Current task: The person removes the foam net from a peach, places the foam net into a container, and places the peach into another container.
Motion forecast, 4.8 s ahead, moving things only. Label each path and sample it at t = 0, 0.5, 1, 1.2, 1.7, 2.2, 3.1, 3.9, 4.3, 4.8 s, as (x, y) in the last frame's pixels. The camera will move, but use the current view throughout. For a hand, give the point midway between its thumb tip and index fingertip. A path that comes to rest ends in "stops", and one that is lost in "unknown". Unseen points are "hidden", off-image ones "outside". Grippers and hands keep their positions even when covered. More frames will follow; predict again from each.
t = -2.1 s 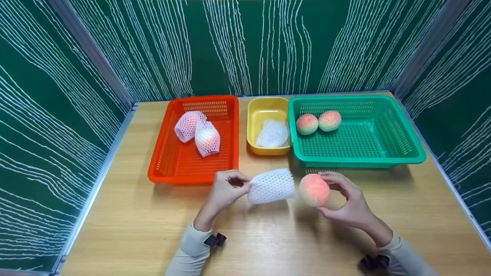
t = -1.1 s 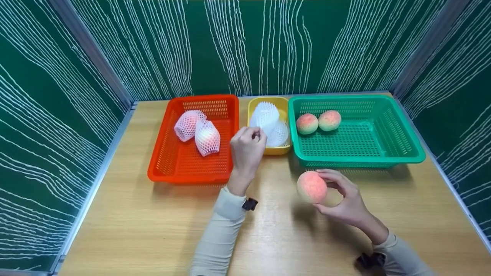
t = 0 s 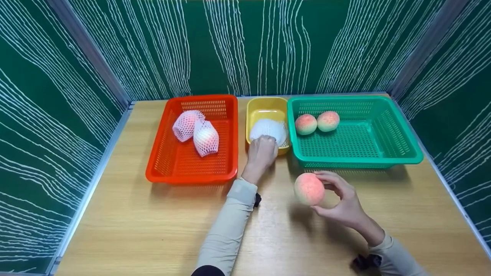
pink peach: (309, 189) (309, 188) (308, 188) (309, 188) (313, 185) (328, 161) (348, 112) (354, 109) (351, 111) (352, 115)
left hand: (283, 143) (280, 150) (280, 150) (280, 150) (286, 148) (306, 158) (317, 160) stops
right hand: (324, 191) (324, 191) (323, 190) (324, 191) (327, 187) (340, 162) (358, 109) (362, 104) (359, 107) (360, 112)

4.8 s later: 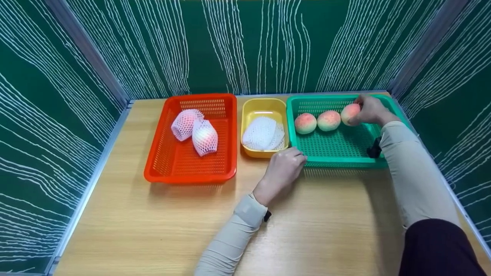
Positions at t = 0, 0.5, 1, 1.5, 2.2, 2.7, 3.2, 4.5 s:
left hand: (316, 157) (315, 157) (315, 157) (315, 158) (315, 161) (299, 172) (267, 176) (219, 134)
right hand: (360, 111) (357, 118) (356, 119) (355, 114) (342, 125) (321, 150) (305, 167) (237, 175)

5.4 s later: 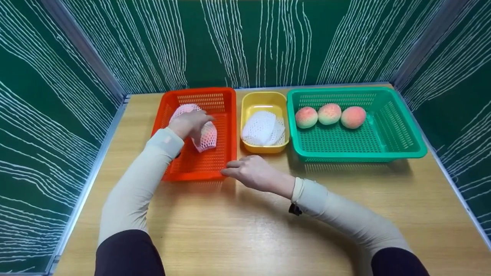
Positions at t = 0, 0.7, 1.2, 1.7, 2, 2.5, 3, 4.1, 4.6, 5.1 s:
pale yellow and pink peach: (206, 133) (205, 134) (205, 129) (208, 122) (216, 127) (247, 147) (272, 175) (268, 181) stops
white foam net: (206, 136) (206, 137) (206, 131) (209, 124) (218, 129) (249, 149) (276, 177) (271, 183) (275, 184) (272, 181)
left hand: (219, 131) (221, 132) (219, 126) (223, 121) (229, 125) (258, 145) (283, 174) (283, 178) stops
right hand: (236, 172) (235, 172) (236, 172) (243, 174) (259, 174) (281, 177) (304, 178) (305, 187) stops

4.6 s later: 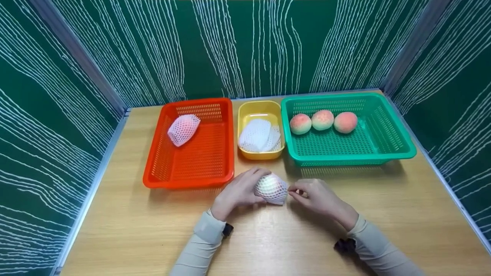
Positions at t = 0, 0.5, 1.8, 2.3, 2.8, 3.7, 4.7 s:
pale yellow and pink peach: (269, 186) (267, 183) (269, 186) (270, 185) (273, 185) (276, 188) (284, 190)

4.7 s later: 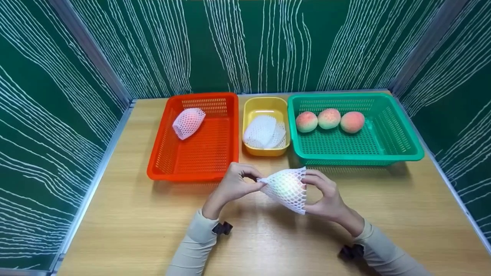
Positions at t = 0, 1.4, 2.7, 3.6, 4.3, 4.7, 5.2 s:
pale yellow and pink peach: (289, 188) (320, 180) (322, 179) (322, 178) (327, 173) (336, 150) (335, 120)
white foam net: (285, 189) (274, 153) (267, 128) stops
left hand: (274, 180) (267, 157) (286, 131) (289, 140) (290, 137) (303, 143) (317, 156)
right hand: (306, 190) (337, 184) (338, 184) (338, 183) (342, 178) (351, 154) (348, 123)

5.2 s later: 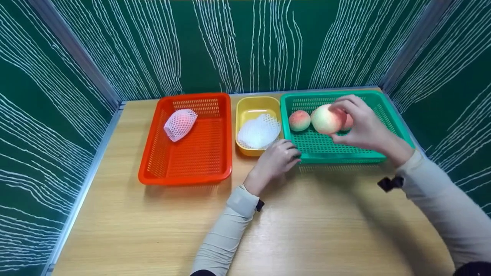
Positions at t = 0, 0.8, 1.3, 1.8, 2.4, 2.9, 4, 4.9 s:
pale yellow and pink peach: (328, 119) (318, 122) (315, 129) (313, 133) stops
left hand: (311, 156) (311, 156) (311, 156) (310, 156) (310, 156) (310, 156) (309, 158) (277, 173)
right hand: (340, 122) (323, 122) (322, 130) (319, 134) (320, 134) (321, 135) (321, 123) (300, 162)

